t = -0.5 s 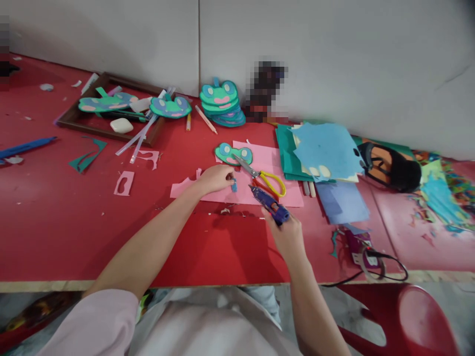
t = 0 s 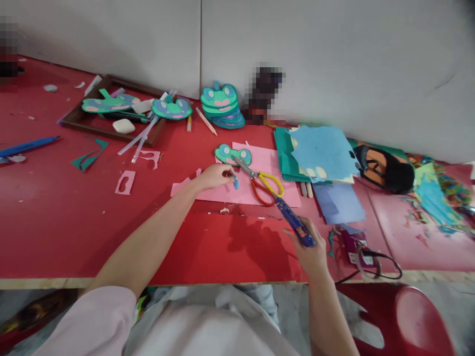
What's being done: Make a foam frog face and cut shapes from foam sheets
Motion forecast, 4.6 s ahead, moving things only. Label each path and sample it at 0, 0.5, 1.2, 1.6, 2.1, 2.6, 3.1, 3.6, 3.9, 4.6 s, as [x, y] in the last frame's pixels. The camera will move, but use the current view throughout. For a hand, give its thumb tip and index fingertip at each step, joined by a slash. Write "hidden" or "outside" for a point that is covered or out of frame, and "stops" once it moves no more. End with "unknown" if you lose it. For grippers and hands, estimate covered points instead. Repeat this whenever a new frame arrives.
blue hot glue gun: [294, 222] [332, 214] [344, 212] [329, 215] stops
small light blue foam strip: [236, 183] [239, 174] [239, 174] [240, 174] [242, 166] [249, 167] [249, 169] [247, 170] stops
left hand: [234, 179]/[234, 178] [237, 171]/[236, 170] [237, 171]/[235, 171] [238, 172]/[236, 171] [238, 163]/[234, 166] [246, 172]/[243, 175] stops
right hand: [287, 229]/[292, 222] [322, 221]/[330, 218] [330, 217]/[350, 214] [277, 188]/[275, 181] [237, 174]/[238, 172] [252, 171]/[251, 172] stops

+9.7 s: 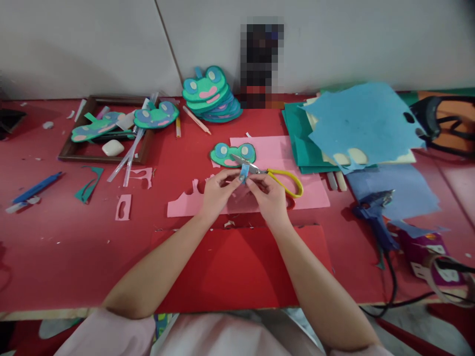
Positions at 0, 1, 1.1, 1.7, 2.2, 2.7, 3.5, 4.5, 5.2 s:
small light blue foam strip: [244, 173] [248, 171] [250, 170] [254, 169] [277, 158] [252, 175] [249, 182] [248, 182] [255, 182]
green foam frog face: [233, 154] [233, 154] [233, 154] [218, 129] [236, 166] [230, 181] [235, 183] stops
left hand: [242, 178]/[243, 172] [220, 168]/[210, 155] [220, 167]/[213, 155] [206, 132]/[203, 136] [219, 162]/[216, 162] [221, 162]/[219, 165] [224, 165]/[222, 169] [223, 167]/[221, 171] [228, 170]/[225, 171]
right hand: [248, 180]/[247, 180] [247, 180]/[251, 180] [249, 179]/[252, 180] [254, 177]/[256, 177] [277, 166]/[277, 166] [260, 174]/[260, 174] [253, 178]/[254, 179] [253, 178]/[253, 180] [245, 185]/[253, 175]

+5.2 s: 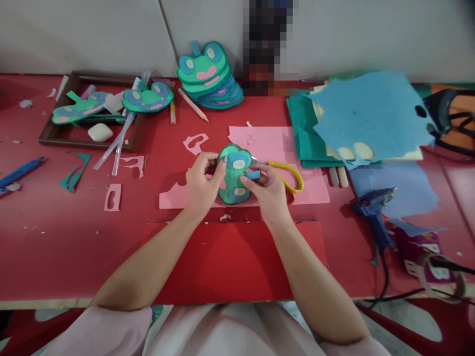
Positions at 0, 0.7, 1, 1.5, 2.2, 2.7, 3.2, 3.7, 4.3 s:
small light blue foam strip: [253, 175] [258, 174] [257, 174] [257, 172] [262, 174] [253, 152] [254, 151] [255, 149] [251, 151]
green foam frog face: [235, 175] [238, 173] [238, 174] [237, 173] [242, 171] [249, 168] stops
left hand: [224, 161]/[221, 162] [235, 165]/[226, 172] [236, 166]/[226, 174] [235, 166]/[225, 174] [239, 167]/[230, 174] [228, 168]/[234, 165] [233, 170]/[241, 172] [231, 162]/[225, 141] [239, 169]/[227, 143]
right hand: [243, 177]/[251, 167] [248, 176]/[260, 167] [247, 176]/[260, 169] [247, 174]/[257, 165] [251, 174]/[264, 165] [252, 173]/[263, 154] [249, 175]/[246, 159] [258, 168]/[258, 160] [255, 171]/[253, 161]

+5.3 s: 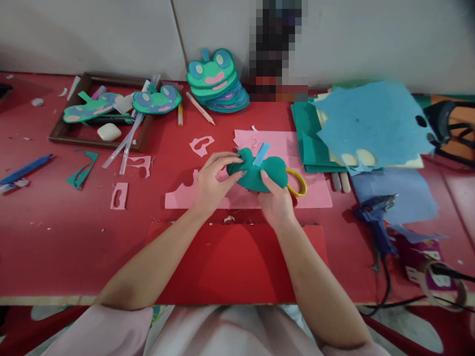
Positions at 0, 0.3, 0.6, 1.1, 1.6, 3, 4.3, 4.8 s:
small light blue foam strip: [261, 154] [261, 154] [259, 155] [271, 150] [266, 151] [250, 165] stops
green foam frog face: [257, 172] [257, 174] [256, 172] [263, 167] [259, 167] [253, 182] stops
left hand: [244, 172]/[245, 163] [244, 172]/[244, 166] [242, 169]/[238, 169] [218, 151]/[219, 156] [175, 141]/[199, 149] [244, 176]/[238, 180] stops
right hand: [264, 171]/[260, 162] [264, 171]/[261, 162] [262, 172]/[259, 160] [272, 167]/[270, 158] [269, 168]/[267, 161] [258, 179]/[258, 174] [254, 177]/[258, 171] [253, 178]/[258, 171]

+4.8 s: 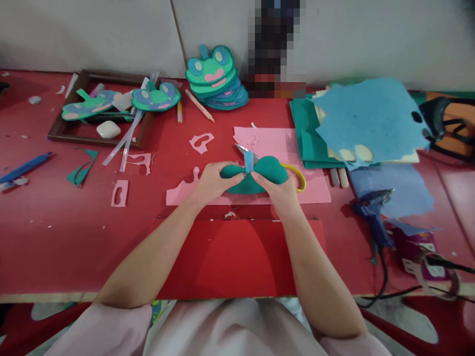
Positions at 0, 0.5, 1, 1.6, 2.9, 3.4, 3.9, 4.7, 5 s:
small light blue foam strip: [249, 161] [250, 161] [249, 161] [248, 161] [256, 157] [250, 160] [264, 152] [261, 153] [256, 156]
green foam frog face: [252, 177] [253, 176] [253, 177] [252, 177] [257, 174] [254, 176] [262, 169] [260, 170] [257, 174]
left hand: [245, 175]/[241, 177] [247, 175]/[241, 178] [245, 174]/[240, 178] [246, 175]/[242, 176] [250, 176]/[245, 164] [246, 170]/[244, 169] [238, 161]/[234, 163] [222, 149]/[227, 138] [245, 168]/[243, 167]
right hand: [253, 174]/[258, 167] [254, 172]/[259, 169] [253, 173]/[257, 169] [252, 173]/[257, 169] [259, 170]/[262, 165] [255, 172]/[257, 166] [266, 166]/[269, 160] [263, 168]/[267, 162] [262, 170]/[265, 162]

